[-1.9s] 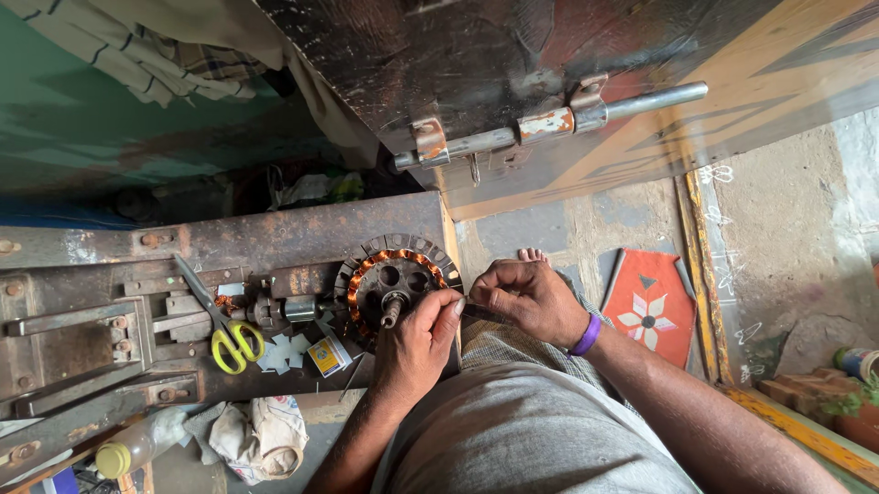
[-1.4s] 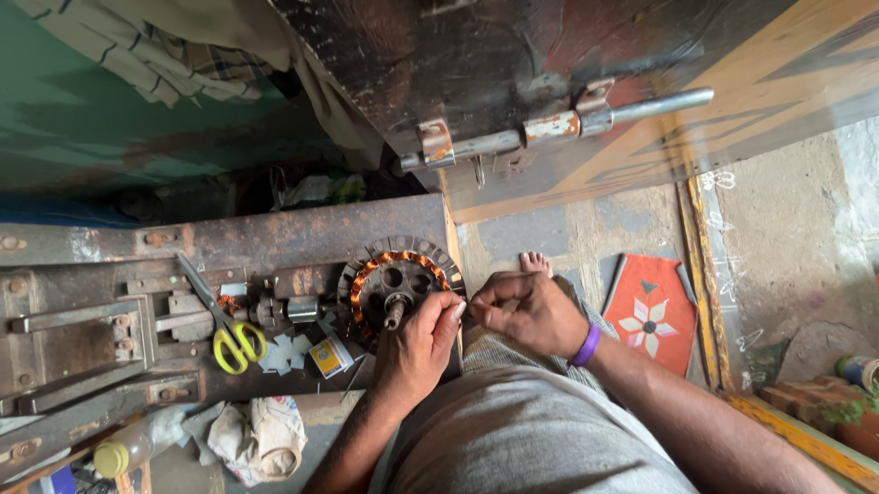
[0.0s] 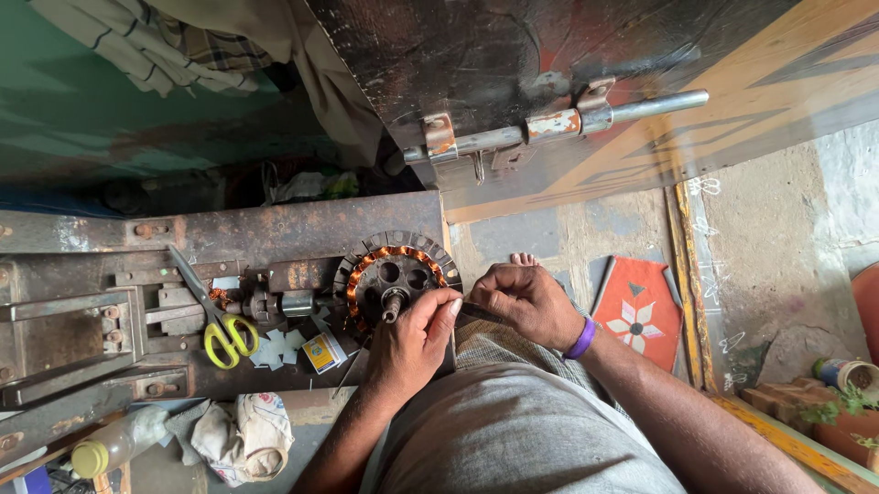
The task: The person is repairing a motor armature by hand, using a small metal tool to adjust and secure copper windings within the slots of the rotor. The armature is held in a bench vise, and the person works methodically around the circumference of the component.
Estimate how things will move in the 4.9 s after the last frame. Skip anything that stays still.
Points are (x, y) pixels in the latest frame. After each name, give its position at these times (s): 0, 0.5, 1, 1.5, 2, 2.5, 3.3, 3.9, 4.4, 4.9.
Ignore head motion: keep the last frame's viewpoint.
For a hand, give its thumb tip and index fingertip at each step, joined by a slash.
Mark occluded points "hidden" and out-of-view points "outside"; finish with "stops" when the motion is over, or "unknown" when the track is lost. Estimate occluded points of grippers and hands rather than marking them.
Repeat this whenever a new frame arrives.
right hand: (482, 300)/(481, 304) (478, 313)/(476, 311) (474, 316)/(476, 311) (475, 315)/(478, 312) (481, 299)/(483, 301) (480, 301)/(480, 300) (482, 312)/(481, 305) (476, 317)/(478, 311) (494, 328)/(489, 320) (466, 386)/(450, 359)

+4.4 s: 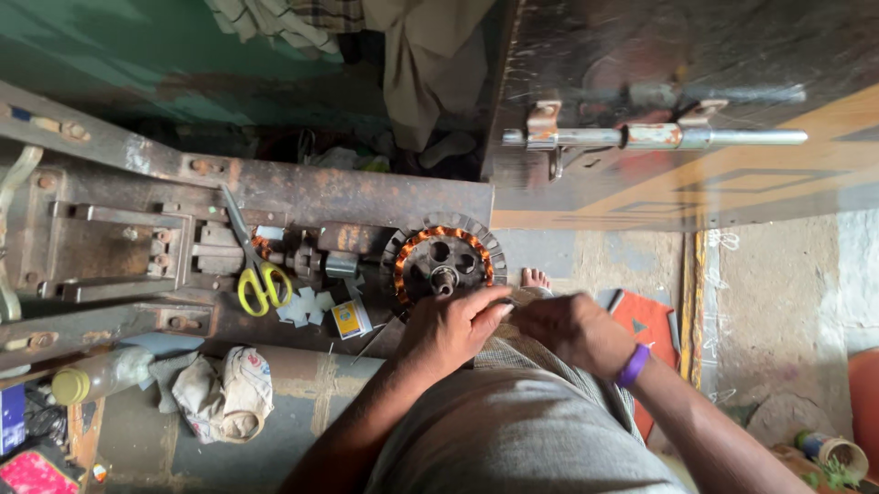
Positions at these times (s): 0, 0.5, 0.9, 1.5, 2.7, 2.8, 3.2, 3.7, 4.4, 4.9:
left hand: (507, 308)/(506, 287) (495, 299)/(496, 284) stops
right hand: (522, 329)/(516, 320) (487, 381)/(472, 352) (520, 300)/(521, 285) (520, 281)/(525, 314) (522, 300)/(525, 288) (516, 298)/(519, 287) (512, 287)/(519, 290) (533, 297)/(532, 290) (513, 287)/(524, 282) (548, 270)/(540, 296)

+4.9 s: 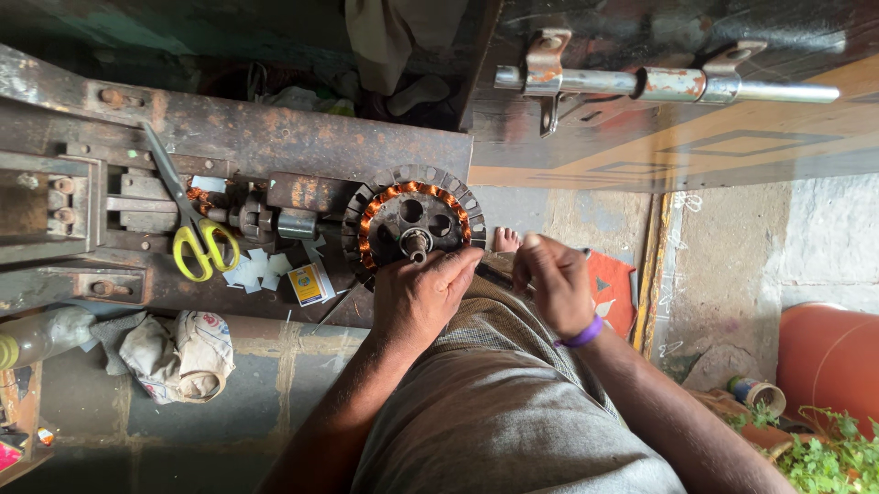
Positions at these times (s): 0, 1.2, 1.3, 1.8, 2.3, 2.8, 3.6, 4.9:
round motor armature with copper windings: (413, 229) (413, 230) (414, 230) (415, 233) (412, 233) (411, 239) (403, 241) (373, 277)
left hand: (475, 265)/(477, 254) (476, 262)/(477, 251) (477, 263)/(477, 252) (478, 261)/(478, 254) (476, 265)/(475, 253) (472, 271)/(472, 259) (439, 312)/(439, 287) (376, 284)/(368, 278)
right hand: (529, 241)/(518, 268) (499, 261)/(491, 251) (499, 259)/(491, 250) (497, 251)/(491, 253) (495, 251)/(490, 255) (497, 258)/(493, 258) (503, 257)/(496, 243) (545, 311)/(568, 281)

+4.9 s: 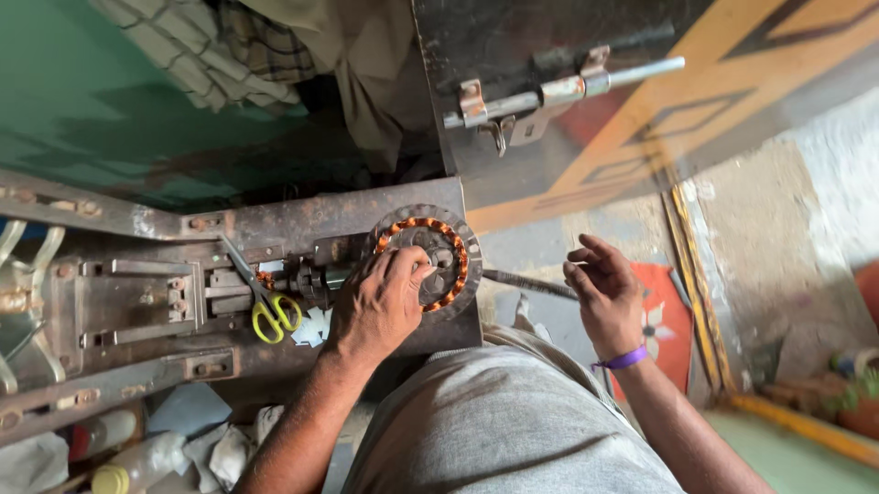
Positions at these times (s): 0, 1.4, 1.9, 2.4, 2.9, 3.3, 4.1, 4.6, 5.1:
round motor armature with copper windings: (422, 262) (404, 255) (404, 258) (405, 251) stops
left hand: (426, 267)/(419, 263) (432, 307)/(429, 286) (451, 263)/(450, 262) (454, 261)/(452, 263) (456, 265)/(454, 252) stops
right hand: (570, 271)/(582, 242) (485, 259)/(479, 262) (487, 255)/(482, 267) (478, 268)/(475, 250) (492, 274)/(490, 271) (470, 273)/(473, 268) (471, 270)/(473, 273) (482, 271)/(473, 269) (487, 271)/(488, 266)

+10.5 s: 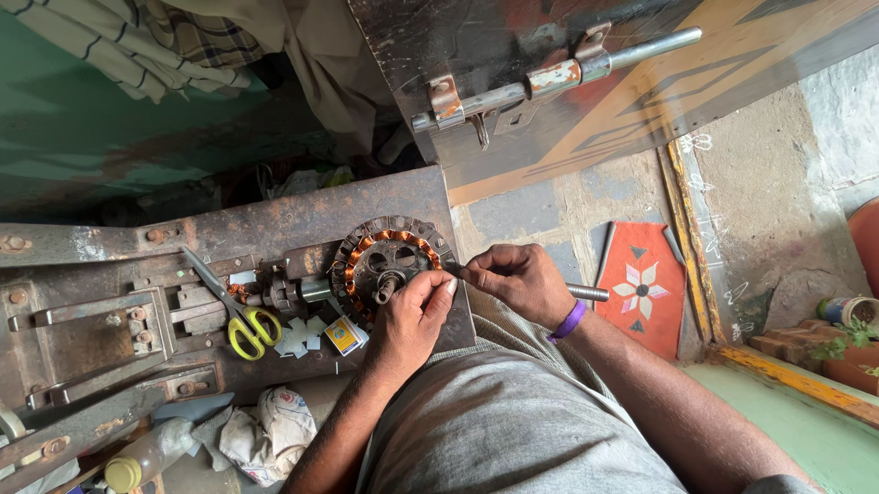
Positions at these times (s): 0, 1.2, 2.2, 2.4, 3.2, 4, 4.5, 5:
right hand: (471, 278)/(471, 276) (472, 278)/(475, 278) (467, 289)/(470, 288) (466, 294)/(469, 289) (465, 290)/(469, 285) (468, 318)/(463, 297) (465, 287)/(466, 281) (470, 272)/(480, 297)

